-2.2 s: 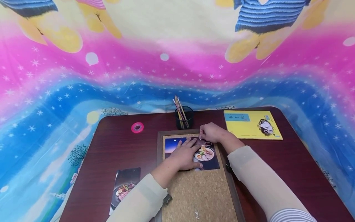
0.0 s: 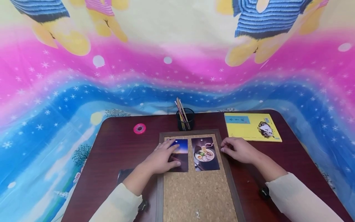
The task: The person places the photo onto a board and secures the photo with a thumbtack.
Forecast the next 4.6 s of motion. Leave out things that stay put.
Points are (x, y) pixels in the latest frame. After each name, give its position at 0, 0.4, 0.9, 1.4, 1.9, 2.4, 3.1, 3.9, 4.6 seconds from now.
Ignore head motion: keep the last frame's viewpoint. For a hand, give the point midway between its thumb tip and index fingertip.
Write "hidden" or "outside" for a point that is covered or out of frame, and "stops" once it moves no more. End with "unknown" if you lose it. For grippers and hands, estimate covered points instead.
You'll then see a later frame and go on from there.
photo of a sliced steak dish: (123, 176) (123, 176) (123, 176) (123, 176) (123, 176) (131, 189) (130, 188) (131, 188) (134, 180)
left hand: (182, 154) (169, 155) (154, 162) (139, 173) (134, 183) (131, 191) (130, 188) (130, 186) (134, 178)
right hand: (224, 150) (232, 156) (242, 163) (252, 171) (259, 177) (256, 181) (251, 183) (251, 183) (253, 179)

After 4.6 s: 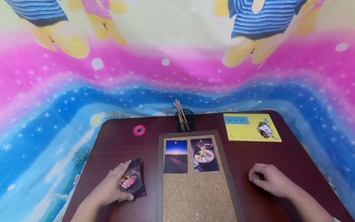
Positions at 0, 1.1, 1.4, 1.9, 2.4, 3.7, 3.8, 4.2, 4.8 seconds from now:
photo of a sliced steak dish: (130, 181) (159, 177) (173, 184) (175, 188) (182, 192) (194, 199) stops
small thumbtack: (250, 179) (239, 176) (234, 174) (229, 175) (225, 176) (195, 175) (195, 175) (193, 175) (192, 175)
left hand: (134, 179) (163, 177) (173, 178) (176, 187) (182, 192) (194, 199) stops
right hand: (252, 179) (242, 176) (237, 175) (231, 176) (228, 177) (199, 178) (198, 178) stops

